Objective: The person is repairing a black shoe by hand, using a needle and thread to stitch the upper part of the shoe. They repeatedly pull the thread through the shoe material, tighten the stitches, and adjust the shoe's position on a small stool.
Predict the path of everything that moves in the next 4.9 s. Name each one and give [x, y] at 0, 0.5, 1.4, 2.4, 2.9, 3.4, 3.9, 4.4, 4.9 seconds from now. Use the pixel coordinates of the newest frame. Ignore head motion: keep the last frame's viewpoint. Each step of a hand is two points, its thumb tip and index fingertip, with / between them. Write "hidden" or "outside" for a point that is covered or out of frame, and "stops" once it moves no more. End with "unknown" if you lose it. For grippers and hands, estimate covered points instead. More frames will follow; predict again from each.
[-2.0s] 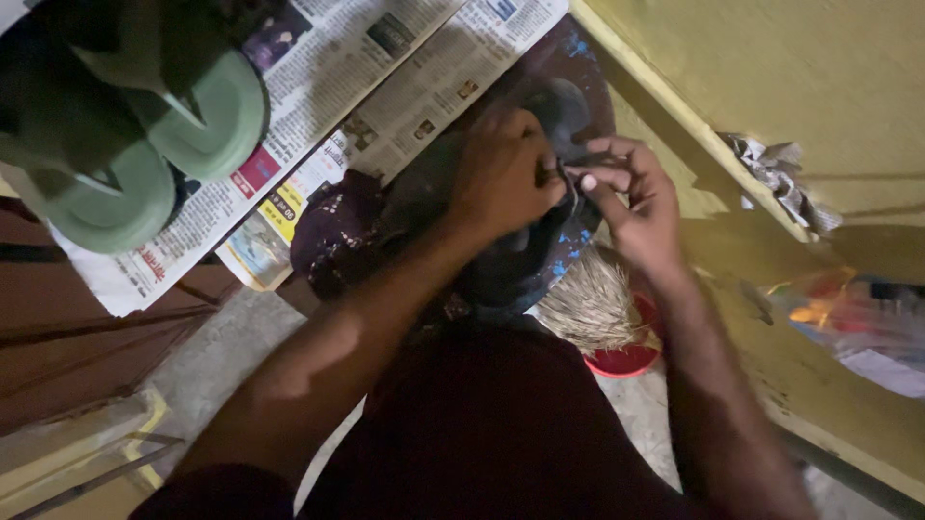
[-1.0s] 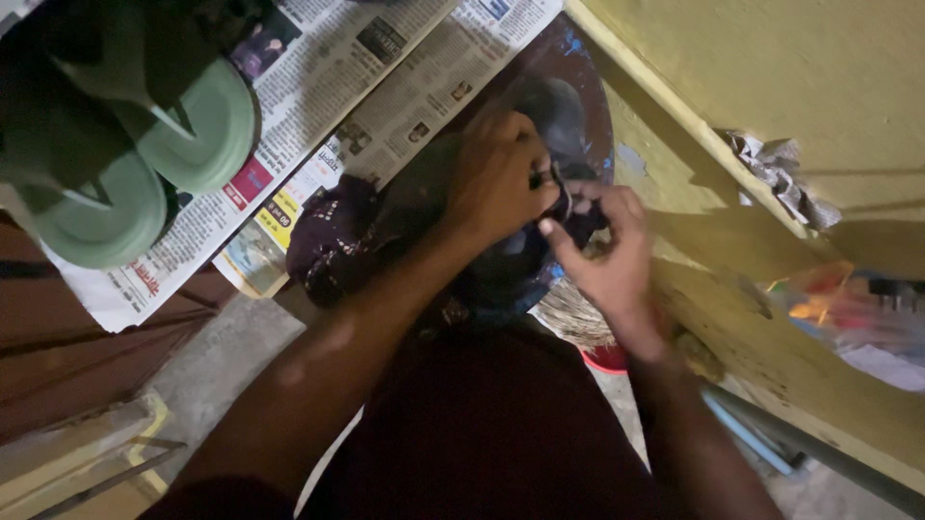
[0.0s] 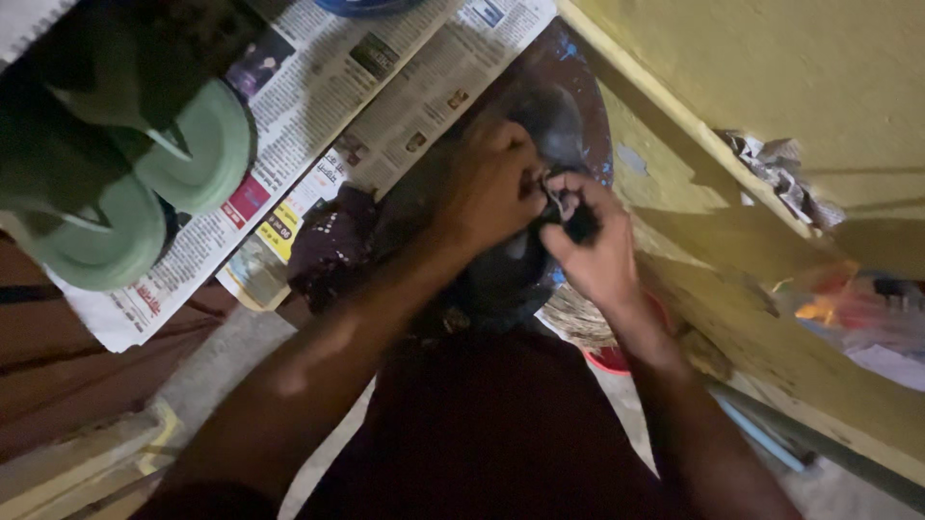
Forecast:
black shoelace: hidden [573, 175] [554, 176] [557, 170] hidden hidden hidden hidden hidden
right hand: [549, 226]/[555, 187] [598, 189]/[592, 177] [565, 186]/[563, 173] [566, 181]/[570, 173] [561, 193]/[566, 173] stops

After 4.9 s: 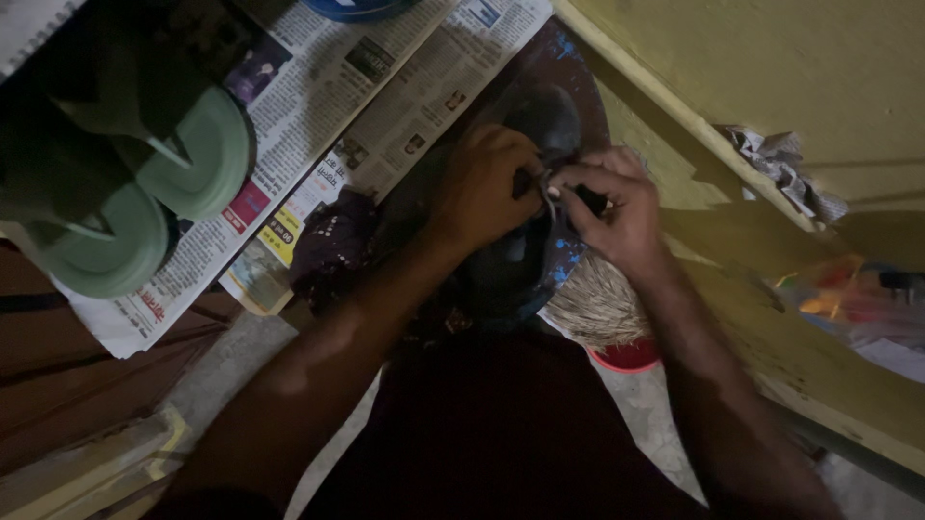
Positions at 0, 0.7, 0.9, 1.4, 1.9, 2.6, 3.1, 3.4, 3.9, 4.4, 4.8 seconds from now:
left hand: [537, 193]/[531, 172] [525, 181]/[533, 167] [528, 181]/[534, 169] [534, 179]/[531, 174] [537, 185]/[538, 172] [543, 196]/[533, 182] [544, 203]/[530, 183] [534, 190]/[522, 175] [550, 188]/[530, 164] [538, 180]/[535, 169] [508, 208]/[509, 199]
right hand: [561, 192]/[558, 178] [565, 214]/[551, 186] [568, 215]/[555, 181] [551, 210]/[557, 185] [555, 217]/[564, 184] [550, 219]/[565, 208] [578, 214]/[585, 196] [581, 215]/[583, 200] [578, 216]/[578, 200] [583, 219]/[580, 207] [582, 223]/[582, 206]

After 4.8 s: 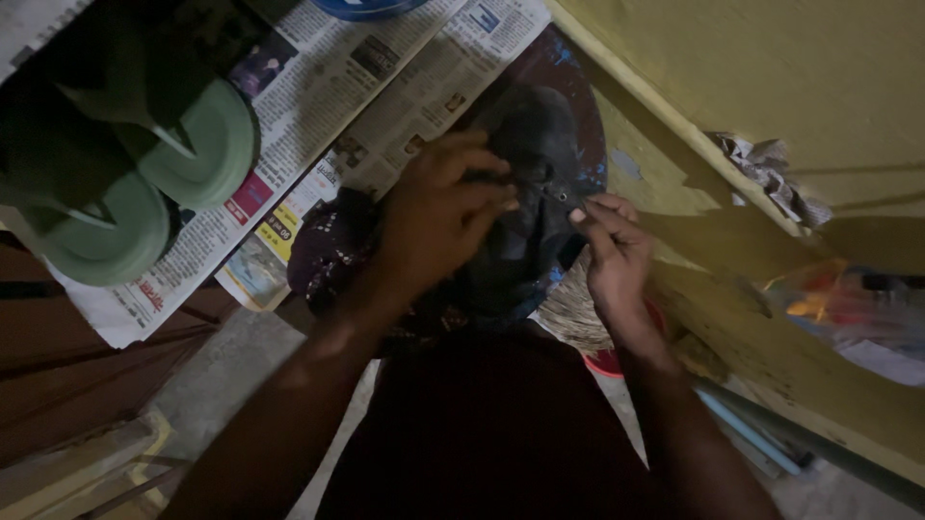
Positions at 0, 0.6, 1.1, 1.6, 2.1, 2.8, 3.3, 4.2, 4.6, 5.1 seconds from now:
black shoelace: hidden [566, 177] [566, 142] [528, 86] [550, 93] [537, 90] [558, 115] hidden hidden hidden
left hand: [505, 205]/[506, 196] [518, 246]/[505, 228] [507, 251]/[485, 249] [504, 229]/[491, 249] [529, 183]/[512, 107] [488, 182]/[495, 174] [499, 190]/[497, 174] [500, 191]/[496, 190] [472, 180]/[475, 146] [483, 170]/[488, 159]
right hand: [578, 221]/[577, 204] [588, 187]/[577, 187] [589, 125]/[593, 124] [549, 60]/[532, 55] [588, 56]/[555, 48] outside [613, 88]/[596, 56] [504, 160]/[534, 141] [509, 124]/[519, 121] [512, 141]/[525, 131]

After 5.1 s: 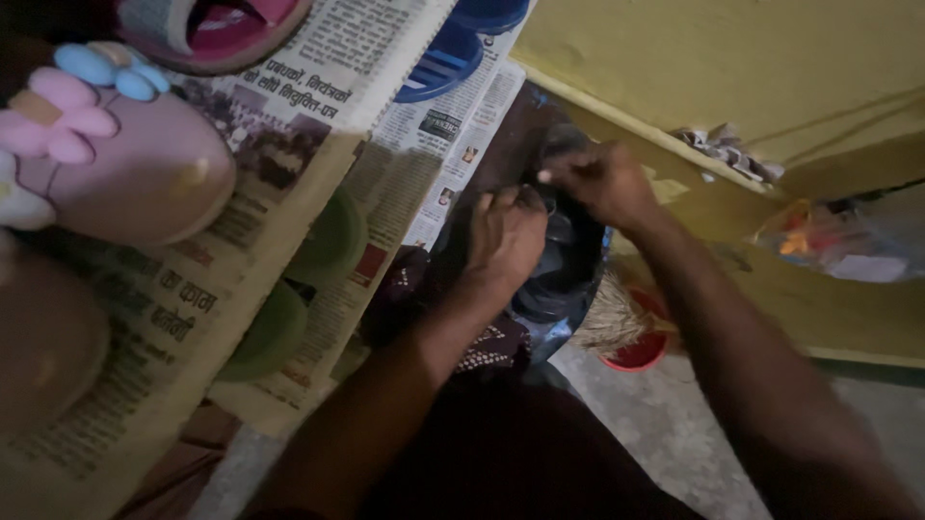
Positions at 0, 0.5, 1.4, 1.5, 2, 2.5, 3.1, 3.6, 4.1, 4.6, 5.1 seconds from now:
black shoe: [559, 228] [573, 227] [568, 228] [573, 227] [578, 228] [568, 224] [567, 223] [558, 226] [558, 222] stops
black shoelace: hidden hidden [599, 215] [601, 211] [593, 200] [551, 190] [544, 184] [538, 188] [547, 187] hidden hidden
left hand: [530, 207]/[529, 199] [583, 226]/[582, 198] [606, 208]/[581, 213] [605, 192]/[577, 214] [581, 190]/[571, 212] [530, 164]/[522, 164] [531, 179]/[517, 180] [524, 170]/[513, 174] [530, 171]/[515, 175] [523, 170]/[515, 176] [521, 168]/[511, 172]
right hand: [549, 178]/[553, 170] [597, 235]/[612, 233] [609, 225]/[608, 241] [609, 225]/[607, 246] [625, 221]/[616, 235] [596, 177]/[592, 173] [563, 206]/[549, 188] [571, 210]/[557, 194] [575, 199]/[566, 178] [565, 245]/[578, 228] [612, 190]/[620, 164]

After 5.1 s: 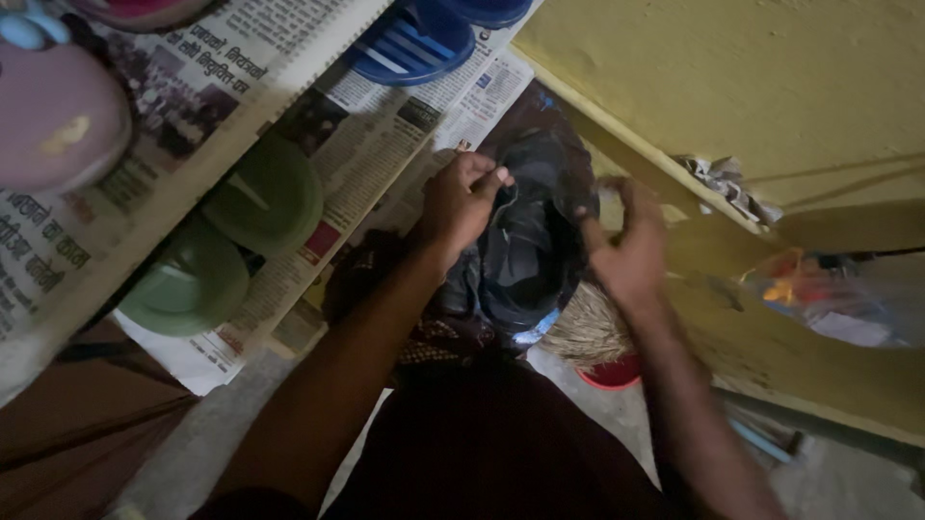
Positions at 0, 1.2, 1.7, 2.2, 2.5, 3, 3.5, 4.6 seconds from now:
black shoelace: hidden hidden hidden [519, 216] [536, 243] [534, 240] [587, 279] [624, 291]
left hand: [502, 172]/[493, 174] [487, 165]/[484, 172] [519, 181]/[483, 172] [488, 198]/[477, 193] [495, 203]/[486, 199] [501, 201]/[489, 204] [496, 197]/[484, 204] [505, 338]/[551, 337]
right hand: [587, 214]/[601, 188] [535, 249]/[507, 224] [544, 223]/[543, 183] [541, 231]/[544, 221] [564, 255]/[561, 249] [545, 254]/[561, 271] [649, 318]/[634, 326] [905, 318]/[873, 360]

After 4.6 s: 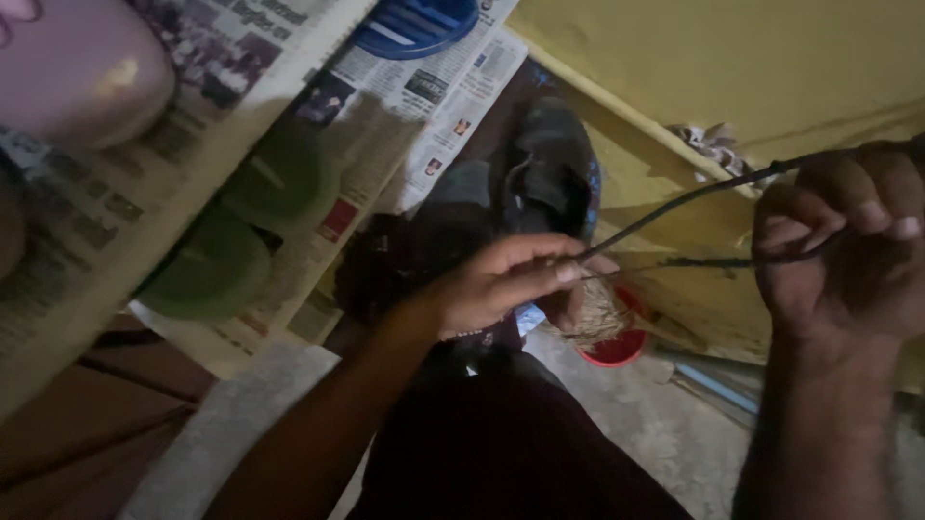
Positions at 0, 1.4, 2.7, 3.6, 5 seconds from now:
black shoelace: [679, 217] [702, 365] [680, 239] [672, 300] [778, 292]
left hand: [572, 272]/[611, 272] [768, 291]/[686, 293] [660, 92]/[571, 190] [568, 314]/[527, 370] [764, 309]/[767, 311]
right hand: outside/[922, 244] [690, 312]/[686, 331] [709, 292]/[710, 302] [764, 230]/[757, 265] [829, 291]/[773, 289]

